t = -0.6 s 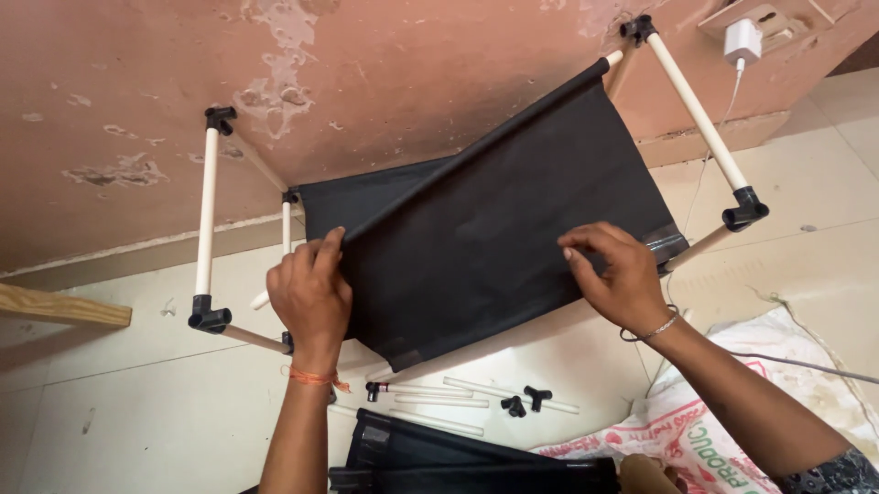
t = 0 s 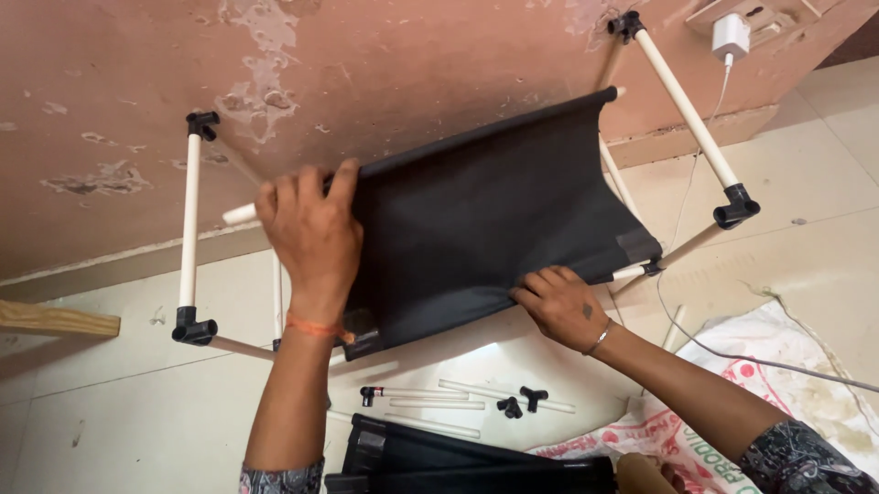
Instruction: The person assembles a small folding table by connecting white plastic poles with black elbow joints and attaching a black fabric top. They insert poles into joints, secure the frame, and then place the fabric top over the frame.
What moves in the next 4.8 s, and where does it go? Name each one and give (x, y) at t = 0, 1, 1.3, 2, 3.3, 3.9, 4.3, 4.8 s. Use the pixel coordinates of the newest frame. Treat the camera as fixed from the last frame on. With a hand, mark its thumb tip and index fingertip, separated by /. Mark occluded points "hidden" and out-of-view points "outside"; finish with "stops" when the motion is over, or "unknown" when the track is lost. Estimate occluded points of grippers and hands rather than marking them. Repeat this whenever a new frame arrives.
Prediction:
black fabric panel with two white poles: (474, 226) (461, 242) (461, 242) (461, 242) (467, 249) (463, 248) (461, 249) (453, 229)
left hand: (330, 198)/(351, 160) (323, 357)/(319, 352) (308, 356)/(276, 358) (288, 355)/(289, 360) (466, 249)/(461, 242) (473, 202)/(476, 195) (463, 189)/(472, 180) (454, 148)/(463, 120)
right hand: (529, 302)/(515, 292) (611, 314)/(637, 301) (624, 297)/(659, 282) (644, 282)/(639, 284) (550, 301)/(550, 299) (576, 107)/(585, 79) (641, 41)/(643, 8) (645, 41)/(649, 29)

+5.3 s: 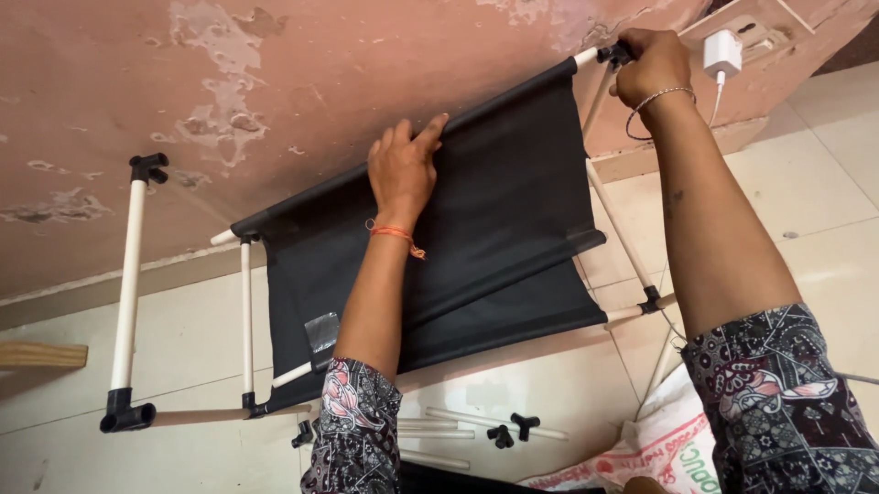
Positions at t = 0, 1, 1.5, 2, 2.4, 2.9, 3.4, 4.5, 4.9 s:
black fabric panel with two white poles: (439, 236) (432, 226) (429, 224) (425, 221) (427, 213) (419, 223) (417, 218) (418, 228) (421, 227)
left hand: (432, 139)/(444, 117) (427, 138)/(442, 118) (431, 134)/(440, 120) (433, 130)/(442, 117) (428, 123)/(439, 102) (447, 174)/(452, 135) (425, 305)/(428, 283) (382, 328)/(395, 313) (381, 327)/(395, 309)
right hand: (623, 74)/(622, 40) (618, 78)/(613, 40) (614, 75)/(603, 43) (620, 73)/(603, 48) (618, 73)/(601, 48) (586, 98)/(585, 44) (518, 264)/(525, 224) (597, 257)/(590, 252) (584, 267)/(577, 264)

